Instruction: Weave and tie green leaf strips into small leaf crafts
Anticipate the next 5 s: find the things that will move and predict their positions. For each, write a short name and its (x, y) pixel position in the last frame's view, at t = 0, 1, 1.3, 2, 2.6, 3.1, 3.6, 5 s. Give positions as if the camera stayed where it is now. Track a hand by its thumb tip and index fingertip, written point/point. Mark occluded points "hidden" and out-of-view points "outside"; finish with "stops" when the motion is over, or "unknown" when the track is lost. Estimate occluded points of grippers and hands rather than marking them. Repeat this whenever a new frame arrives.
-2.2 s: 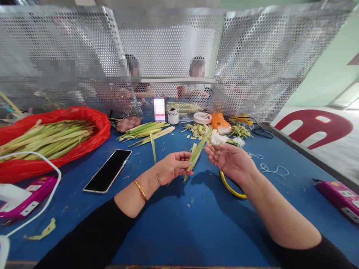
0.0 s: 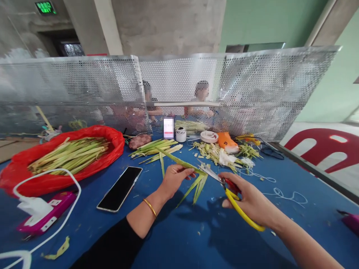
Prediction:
green leaf strip: (181, 162) (186, 166) (185, 166) (188, 169) (185, 162) (184, 164) (191, 168) (192, 168)
left hand: (194, 170)/(196, 172) (201, 174)/(201, 177) (199, 174)/(201, 176) (202, 177)/(202, 181) (192, 166)/(189, 165) (196, 170)/(192, 168) (198, 172)/(193, 170) (198, 171)/(197, 174)
right hand: (220, 201)/(217, 178) (218, 200)/(214, 180) (217, 199)/(214, 184) stops

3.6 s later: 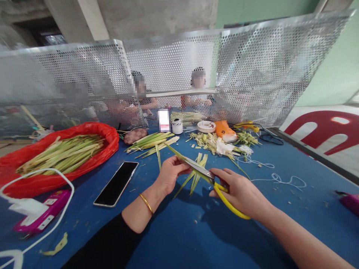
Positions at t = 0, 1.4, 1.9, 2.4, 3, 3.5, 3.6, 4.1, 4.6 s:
red and yellow handled scissors: (215, 182) (217, 184) (214, 185) (209, 184) (224, 172) (229, 178) stops
green leaf strip: (185, 160) (186, 159) (188, 160) (187, 161) (179, 166) (181, 172) (180, 171) (175, 162) (177, 171)
green leaf strip: (185, 182) (185, 182) (185, 182) (185, 182) (185, 182) (185, 182) (181, 174) (180, 167) (168, 169)
left hand: (192, 163)/(188, 161) (192, 162)/(192, 165) (194, 164)/(194, 167) (197, 167)/(197, 169) (180, 159)/(181, 156) (186, 181)/(183, 181) (185, 179)/(183, 180) (189, 167)/(186, 169) (189, 160)/(190, 161)
right hand: (212, 188)/(208, 173) (210, 188)/(208, 174) (208, 188)/(207, 178) (208, 186)/(207, 180) (231, 172)/(233, 169) (202, 172)/(200, 175) (203, 166)/(197, 167) (204, 161)/(202, 163) (191, 167)/(195, 176)

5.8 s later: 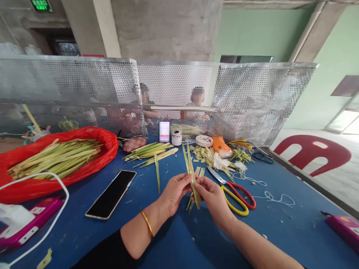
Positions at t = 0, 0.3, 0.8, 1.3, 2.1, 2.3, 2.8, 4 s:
bundle of green leaf strips: hidden hidden hidden hidden hidden hidden (191, 192) (176, 178)
green leaf strip: (192, 172) (183, 175) (179, 176) (192, 187) (180, 176) (179, 174) hidden hidden
green leaf strip: (197, 190) (197, 190) (196, 180) (198, 191) hidden hidden hidden hidden
green leaf strip: (193, 189) (193, 189) (193, 189) (195, 184) (197, 177) (214, 171) (201, 198) hidden
left hand: (194, 173)/(198, 176) (186, 173)/(190, 176) (182, 174)/(186, 176) (198, 181)/(205, 185) (183, 172)/(188, 175) (184, 171)/(188, 173) (203, 185)/(204, 190) (179, 168)/(181, 171)
right hand: (193, 181)/(195, 186) (195, 184)/(194, 190) (202, 183)/(202, 186) (202, 179)/(205, 183) (194, 188)/(193, 190) (213, 172)/(211, 172) (204, 177)/(207, 182) (209, 177)/(210, 178)

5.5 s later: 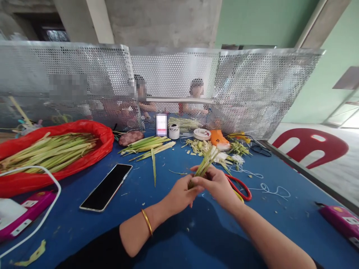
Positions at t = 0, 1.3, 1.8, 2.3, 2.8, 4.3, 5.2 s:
thin white string: (264, 188) (264, 188) (264, 188) (264, 188) (264, 188) (273, 183) (241, 173)
bundle of green leaf strips: (203, 167) (206, 164) (197, 189) (182, 205) (178, 207) (177, 207) (171, 197)
left hand: (206, 186)/(201, 188) (202, 182)/(199, 194) (203, 192)/(203, 206) (201, 178)/(201, 189) (201, 180)/(201, 192) (189, 176)/(192, 176) (181, 169)/(183, 170)
right hand: (193, 177)/(192, 172) (192, 174)/(193, 178) (207, 163)/(208, 167) (196, 177)/(198, 179) (197, 176)/(200, 182) (270, 155)/(268, 162) (243, 159)/(243, 163)

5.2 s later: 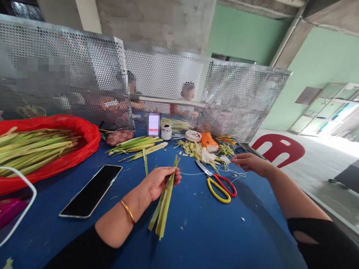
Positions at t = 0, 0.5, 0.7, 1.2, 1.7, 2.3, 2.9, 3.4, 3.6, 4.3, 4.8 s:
thin white string: (229, 173) (245, 173) (249, 171) (251, 170) (248, 171) (247, 170) (198, 173) (202, 184) (199, 177) (189, 180) (190, 177)
bundle of green leaf strips: (166, 197) (163, 200) (165, 202) (171, 202) (178, 211) (173, 209) (170, 203) (176, 196) (180, 185) (165, 187) (169, 181)
left hand: (176, 169)/(178, 170) (180, 170)/(182, 173) (182, 173)/(184, 176) (190, 175)/(189, 180) (194, 182)/(195, 186) (195, 179)/(195, 182) (188, 172)/(188, 174) (192, 193)/(197, 200) (193, 182)/(195, 187) (183, 177)/(187, 179) (184, 173)/(187, 175)
right hand: (231, 160)/(231, 163) (198, 165)/(194, 160) (183, 177)/(182, 180) (189, 175)/(186, 175) (190, 176)/(193, 182) (192, 173)/(191, 177) (200, 170)/(200, 176) (197, 177)/(198, 183) (196, 173)/(198, 180) (193, 188)/(191, 197) (191, 178)/(191, 187)

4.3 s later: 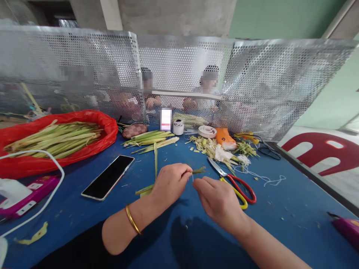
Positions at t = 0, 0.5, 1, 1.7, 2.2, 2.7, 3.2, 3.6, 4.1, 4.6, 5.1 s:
thin white string: (193, 178) (196, 174) (194, 174) (192, 178) (201, 181) (196, 188) (191, 178) (201, 183) (192, 178) (192, 180) (193, 176)
bundle of green leaf strips: (170, 182) (174, 176) (172, 179) (169, 182) (184, 183) (168, 188) (177, 179) (176, 188) (167, 203) (172, 206) (176, 202)
left hand: (190, 173)/(195, 176) (191, 169)/(194, 171) (189, 169)/(193, 171) (189, 172)/(191, 176) (198, 183)/(199, 187) (191, 192)/(195, 201) (190, 171)/(192, 174) (194, 191)/(197, 198) (199, 175)/(194, 180) (196, 179)/(195, 182) (195, 173)/(193, 176)
right hand: (200, 186)/(197, 196) (198, 176)/(198, 185) (198, 184)/(199, 195) (191, 198)/(188, 210) (206, 167)/(210, 177) (196, 181)/(203, 192) (198, 175)/(197, 185) (201, 170)/(200, 175) (198, 177)/(198, 189) (192, 187)/(194, 198) (195, 184)/(194, 192)

